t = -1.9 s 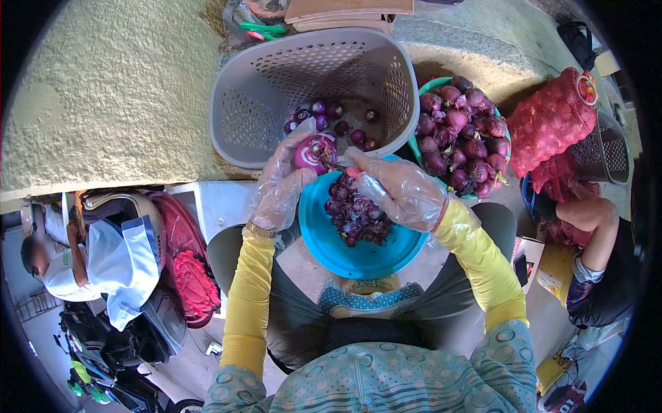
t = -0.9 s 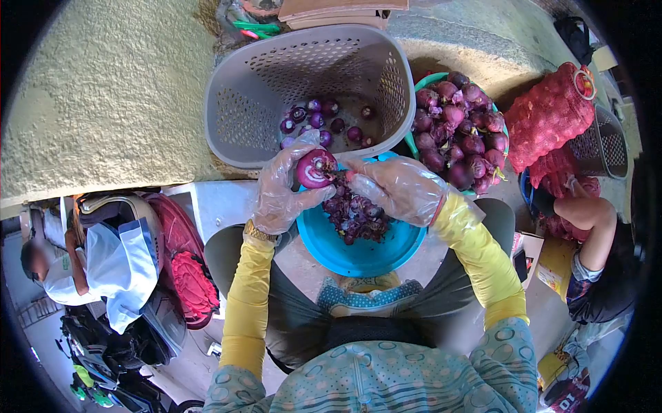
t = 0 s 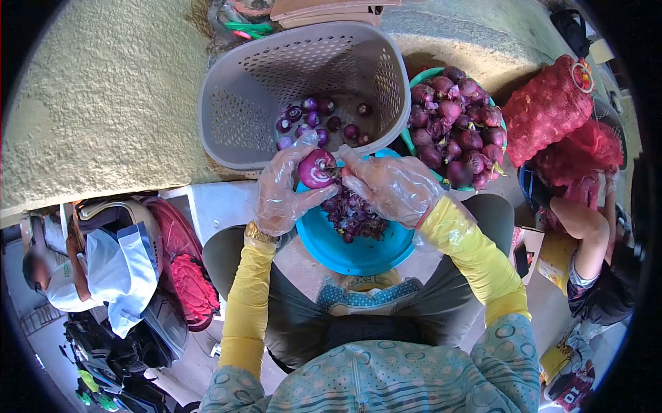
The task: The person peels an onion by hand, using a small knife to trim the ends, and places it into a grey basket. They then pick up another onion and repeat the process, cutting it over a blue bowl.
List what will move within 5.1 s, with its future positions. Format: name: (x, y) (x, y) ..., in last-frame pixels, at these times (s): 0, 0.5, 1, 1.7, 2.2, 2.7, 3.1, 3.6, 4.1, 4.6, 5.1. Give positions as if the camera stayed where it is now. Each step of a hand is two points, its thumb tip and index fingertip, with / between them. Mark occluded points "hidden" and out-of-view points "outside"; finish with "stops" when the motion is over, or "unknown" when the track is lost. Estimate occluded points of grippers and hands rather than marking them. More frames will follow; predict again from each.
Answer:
left hand: (331, 191)/(311, 148) (328, 189)/(307, 148) (328, 189)/(310, 151) (327, 185)/(310, 137) (328, 186)/(308, 137) (329, 186)/(309, 140) (329, 185)/(309, 140) (332, 190)/(315, 140) (334, 190)/(318, 147) (333, 194)/(320, 151) (336, 194)/(332, 147)
right hand: (349, 181)/(351, 154) (348, 179)/(348, 151) (350, 177)/(353, 157) (357, 166)/(368, 161) (355, 166)/(367, 160) (353, 165)/(368, 162) (353, 165)/(368, 162) (352, 170)/(363, 165) (351, 171)/(356, 168) (350, 174)/(352, 177) (348, 170)/(365, 175)

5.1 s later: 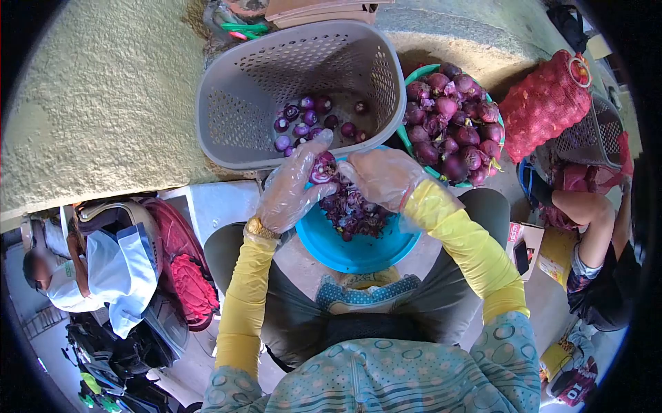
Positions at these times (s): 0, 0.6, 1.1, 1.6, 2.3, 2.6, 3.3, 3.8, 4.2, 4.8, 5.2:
peeled red onion: (323, 167) (328, 147) (327, 148) (325, 147) (309, 144) (309, 139) (327, 150) (329, 152) (330, 152) (335, 157) (325, 152)
small pink-handled knife: hidden hidden hidden hidden hidden (379, 209) (364, 150) (360, 153) (361, 153) (363, 161) (367, 158)
left hand: (332, 191)/(327, 145) (335, 167)/(328, 127) (332, 169)/(328, 127) (333, 170)/(325, 128) (319, 166)/(313, 126) (321, 163)/(310, 121) (332, 175)/(338, 132) (333, 176)/(338, 134) (335, 176)/(340, 137) (333, 176)/(343, 140) (330, 176)/(336, 135)
right hand: (343, 167)/(361, 172) (346, 147)/(364, 157) (345, 149)/(363, 160) (360, 141)/(375, 154) (370, 209)/(379, 206) (374, 210)/(382, 206) (350, 169)/(373, 151) (343, 170)/(366, 154) (343, 170)/(363, 156) (341, 168)/(369, 174) (345, 161)/(360, 169)

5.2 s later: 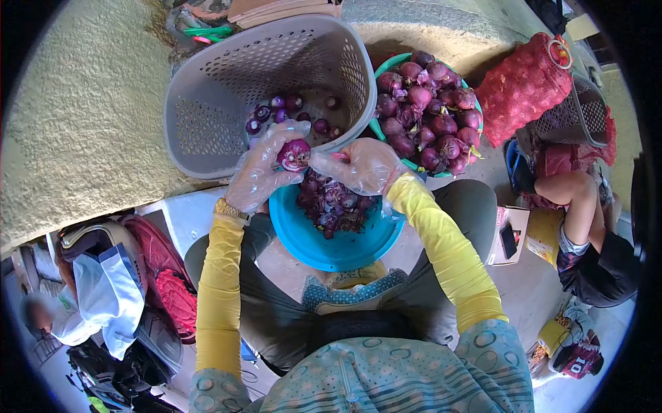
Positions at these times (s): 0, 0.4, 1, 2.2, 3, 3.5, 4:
peeled red onion: (294, 155) (292, 152) (287, 152) (289, 152) (270, 141) (276, 148) (275, 151)
small pink-handled knife: (338, 157) (345, 165) (404, 168) (334, 181) (340, 178) (337, 179) hidden
left hand: (301, 180)/(304, 136) (296, 180)/(299, 130) (290, 179)/(292, 135) (295, 180)/(294, 129) (282, 172)/(274, 115) (290, 171)/(285, 121) (288, 173)/(285, 125)
right hand: (314, 163)/(332, 169) (322, 183)/(349, 184) (320, 191)/(354, 186) (329, 167)/(345, 186) (333, 194)/(343, 187) (340, 183)/(341, 190) (348, 194)/(351, 188)

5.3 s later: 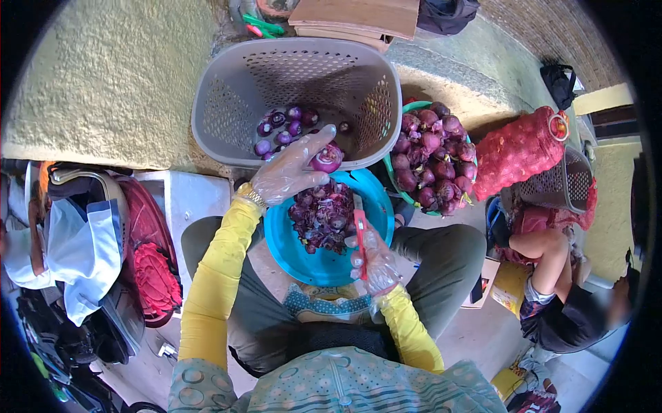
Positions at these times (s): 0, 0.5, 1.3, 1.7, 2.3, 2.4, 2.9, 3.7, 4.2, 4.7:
peeled red onion: (327, 158) (338, 160) (339, 161) (340, 162) (339, 162) (341, 161) (339, 162) (340, 161) (341, 164) (343, 158)
small pink-handled knife: (360, 227) (374, 204) (354, 189) (352, 189) (348, 175) (349, 173) (347, 170) (356, 184) (380, 194) (398, 168)
left hand: (324, 179)/(331, 134) (337, 179)/(340, 140) (336, 175)/(334, 150) (336, 175)/(333, 152) (338, 173)/(332, 148) (339, 174)/(333, 149) (338, 174)/(335, 146) (339, 180)/(338, 145) (338, 181)/(341, 147) (341, 177)/(350, 146)
right hand: (366, 232)/(361, 216) (373, 229)/(375, 206) (354, 209)/(365, 189) (351, 211)/(365, 187) (348, 216)/(363, 181) (347, 219)/(361, 177) (348, 219)/(362, 171) (362, 212)/(366, 177) (390, 215)/(395, 190) (407, 185)/(406, 170)

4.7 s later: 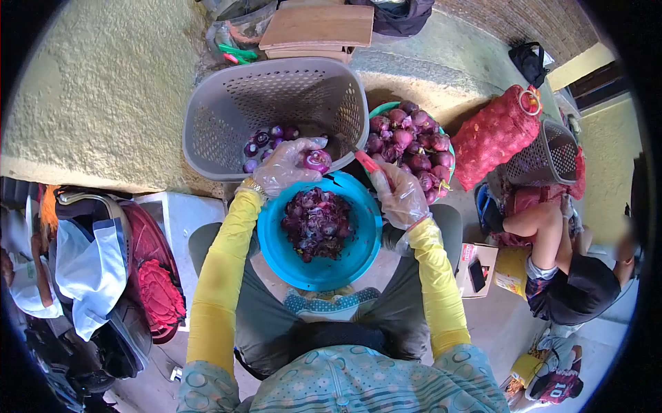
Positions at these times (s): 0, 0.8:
peeled red onion: (317, 161) (266, 123)
small pink-handled knife: (366, 162) (352, 152)
left hand: (316, 178)/(322, 150) (253, 130)/(269, 109)
right hand: (376, 175)/(374, 163) (352, 172)/(341, 163)

